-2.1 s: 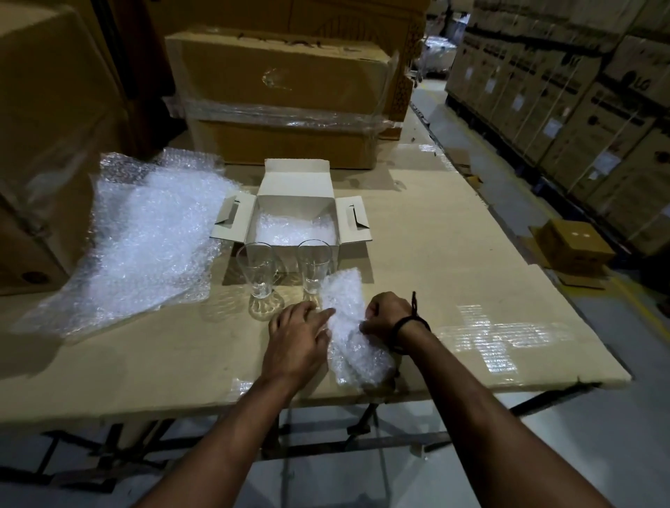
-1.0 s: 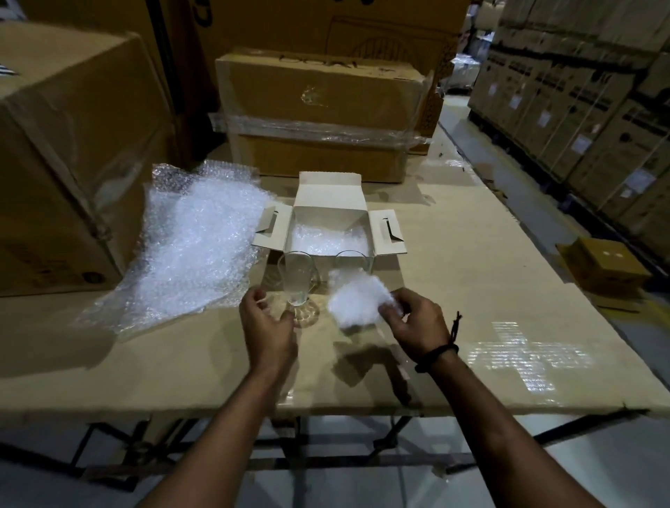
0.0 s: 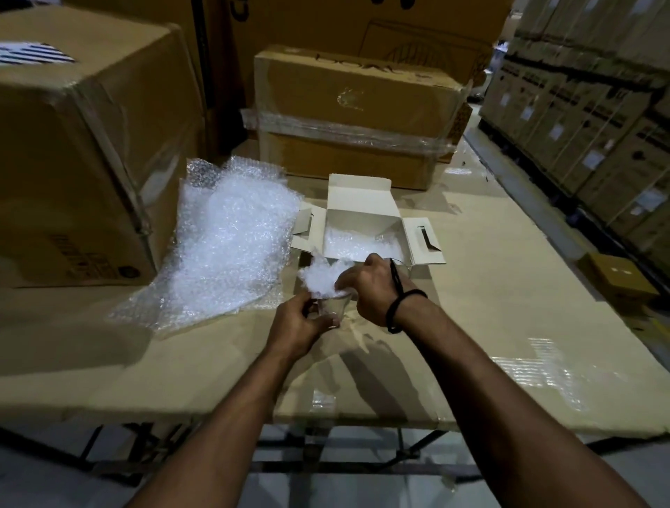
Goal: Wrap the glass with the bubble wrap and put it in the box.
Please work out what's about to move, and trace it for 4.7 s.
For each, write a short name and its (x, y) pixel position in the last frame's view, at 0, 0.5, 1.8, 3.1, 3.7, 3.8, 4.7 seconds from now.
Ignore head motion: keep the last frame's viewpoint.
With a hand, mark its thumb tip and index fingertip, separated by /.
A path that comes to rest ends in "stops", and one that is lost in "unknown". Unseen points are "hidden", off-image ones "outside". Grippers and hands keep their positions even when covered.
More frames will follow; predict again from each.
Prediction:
clear drinking glass: (331, 304) (332, 300) (326, 290) (317, 277) stops
bubble wrap sheet: hidden hidden hidden (238, 227) (238, 230) (237, 234) (337, 332)
left hand: (341, 322)/(329, 301) (341, 320)/(331, 303) (329, 313)/(321, 281) (235, 238)/(242, 235) (214, 236)/(222, 238) (229, 253)/(234, 251) (340, 357)/(331, 336)
right hand: (362, 287)/(332, 280) (351, 282)/(315, 262) (356, 286)/(337, 263) (321, 324)/(331, 310) (320, 320)/(331, 303) (320, 320)/(331, 302) (364, 307)/(359, 304)

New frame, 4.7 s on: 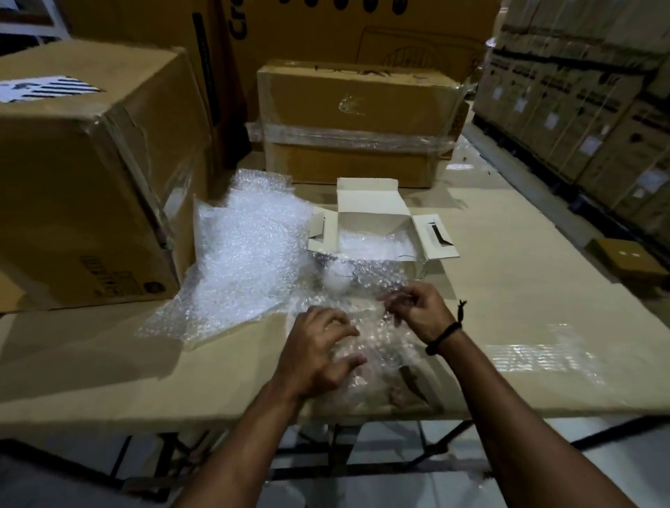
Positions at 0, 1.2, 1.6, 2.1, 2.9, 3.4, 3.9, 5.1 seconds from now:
bubble wrap sheet: (361, 330) (473, 322) (469, 324) (472, 328) (462, 332) (460, 333) (408, 338) (327, 267)
left hand: (367, 354)/(355, 335) (444, 335)/(439, 338) (440, 339)/(438, 337) (453, 343)/(449, 334) (441, 340)/(446, 318) (435, 336)/(440, 329) (342, 305)/(310, 290) (341, 296)/(326, 289)
right hand: (384, 304)/(381, 301) (544, 324)/(512, 321) (490, 317)/(481, 303) (490, 317)/(481, 299) (482, 353)/(478, 347) (478, 330)/(469, 326) (422, 325)/(415, 321) (356, 281)/(336, 271)

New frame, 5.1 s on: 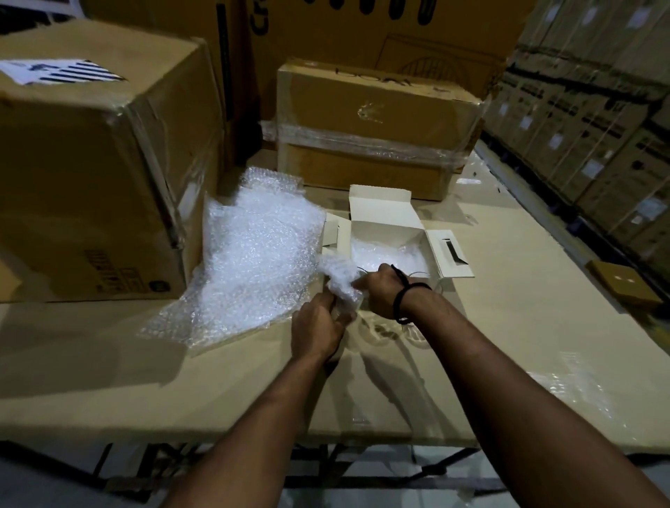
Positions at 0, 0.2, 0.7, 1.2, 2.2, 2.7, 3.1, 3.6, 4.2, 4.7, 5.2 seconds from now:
clear drinking glass: (344, 301) (346, 299) (346, 300) (349, 299) (351, 286) (387, 237) (369, 253) stops
bubble wrap sheet: hidden hidden hidden hidden hidden (385, 246) (369, 261) stops
bubble wrap sheet: (341, 278) (345, 278) (348, 290) (350, 287) (353, 277) (389, 227) (369, 244) stops
left hand: (353, 308)/(337, 300) (355, 309)/(339, 297) (356, 309)/(343, 294) (355, 309)/(340, 299) (347, 316)/(337, 301) (346, 285)/(332, 271) (353, 287)/(341, 282) (313, 286)/(317, 269) (274, 280)/(274, 280) (270, 287)/(271, 284) (271, 271)/(273, 272)
right hand: (370, 294)/(349, 282) (371, 287)/(344, 263) (371, 291)/(351, 278) (370, 288)/(348, 285) (341, 290)/(364, 270) (387, 220)/(396, 226) (363, 238)/(374, 249) (372, 222)/(389, 231) (313, 309)/(324, 289) (326, 292)/(326, 283) (308, 292)/(305, 295)

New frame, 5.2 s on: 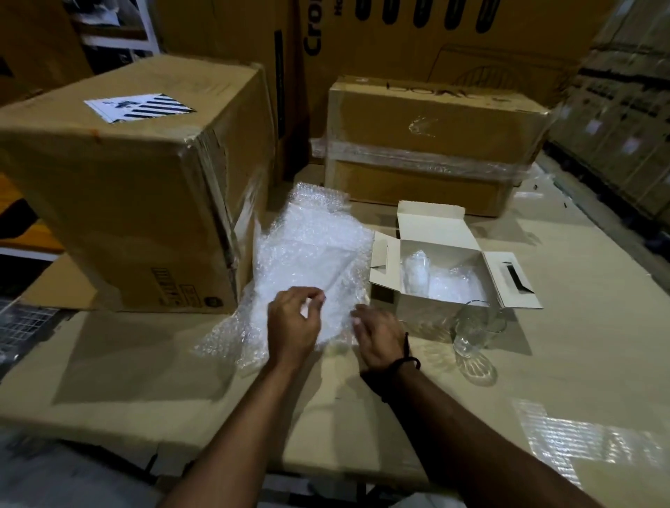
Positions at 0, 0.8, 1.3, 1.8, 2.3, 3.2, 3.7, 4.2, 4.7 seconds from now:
bubble wrap sheet: (306, 285) (401, 396) (406, 390) (407, 397) (408, 390) (385, 390) (391, 380) (379, 381) (372, 381)
left hand: (320, 294)/(321, 294) (396, 378)/(392, 334) (359, 355)/(356, 339) (365, 367)/(372, 360) (404, 385)/(362, 332) (342, 381)/(373, 367) (362, 371)/(357, 350) (335, 375)/(354, 365) (368, 393)/(355, 374)
right hand: (356, 316)/(351, 318) (430, 355)/(405, 335) (408, 394)/(417, 356) (440, 362)/(434, 340) (425, 339)/(415, 333) (398, 374)/(419, 327) (425, 373)/(432, 355) (422, 361)/(398, 316) (397, 382)/(391, 361)

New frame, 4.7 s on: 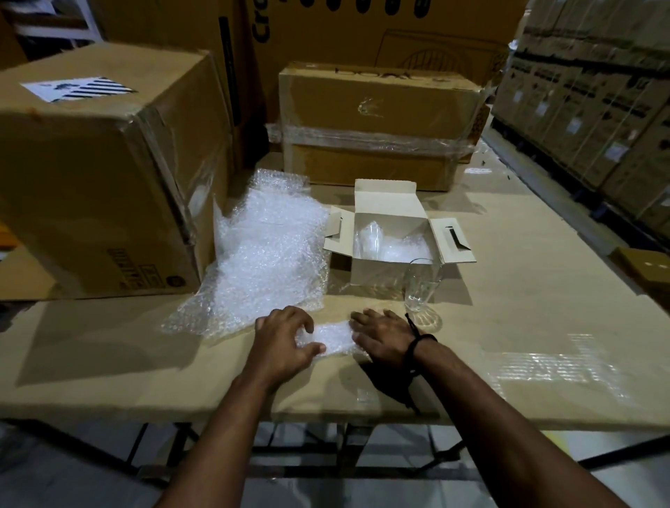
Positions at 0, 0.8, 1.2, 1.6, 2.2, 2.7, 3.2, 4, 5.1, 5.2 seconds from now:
bubble wrap sheet: (331, 338) (405, 303) (450, 257) (405, 279) (412, 288) (412, 288) (415, 287) stops
bubble wrap sheet: hidden hidden hidden hidden hidden hidden hidden (278, 257) (353, 337) (356, 346)
left hand: (325, 345)/(314, 332) (349, 321)/(358, 301) (432, 310)/(409, 282) (427, 307)/(410, 292) (431, 304)/(412, 288) (428, 304)/(412, 287) (355, 290)/(359, 276) (282, 269)/(281, 271) (302, 289)/(302, 305) (299, 291)/(297, 296)
right hand: (352, 335)/(349, 320) (436, 295)/(423, 283) (465, 272)/(477, 253) (442, 269)/(420, 266) (435, 274)/(406, 269) (442, 282)/(415, 273) (415, 273)/(401, 262) (336, 305)/(340, 296) (409, 330)/(390, 316) (401, 323)/(391, 301)

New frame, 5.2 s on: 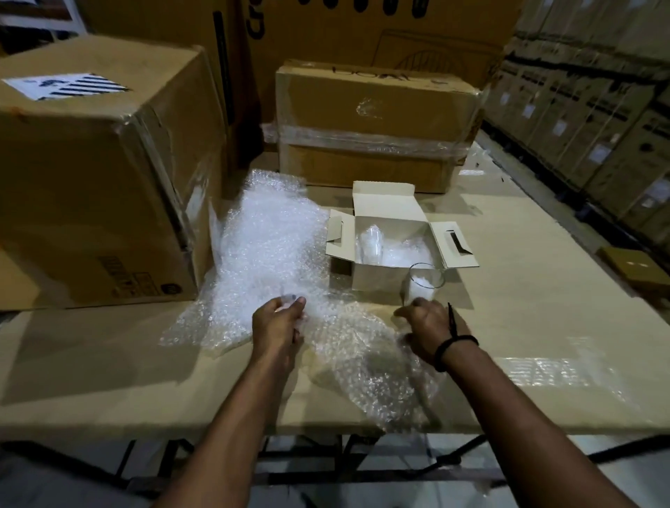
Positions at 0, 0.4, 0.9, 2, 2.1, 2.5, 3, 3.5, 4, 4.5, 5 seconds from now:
bubble wrap sheet: (361, 354) (368, 356) (386, 359) (370, 365) (368, 365) (374, 368) (368, 363) (365, 356) (438, 302) (424, 269) (416, 267)
left hand: (302, 299)/(300, 303) (327, 317)/(338, 297) (376, 375)/(365, 323) (330, 346)/(339, 347) (333, 346)/(346, 341) (335, 372)/(351, 370) (354, 365)/(352, 361) (344, 355)/(352, 355) (374, 320)/(383, 305) (433, 307)/(412, 288) (434, 305)/(409, 285)
right hand: (406, 330)/(395, 307) (372, 352)/(370, 321) (409, 326)/(405, 309) (393, 346)/(384, 298) (396, 344)/(374, 293) (404, 354)/(401, 350) (385, 363)/(372, 332) (379, 368)/(388, 355) (464, 297)/(456, 290) (433, 273)/(435, 265) (432, 277)/(419, 263)

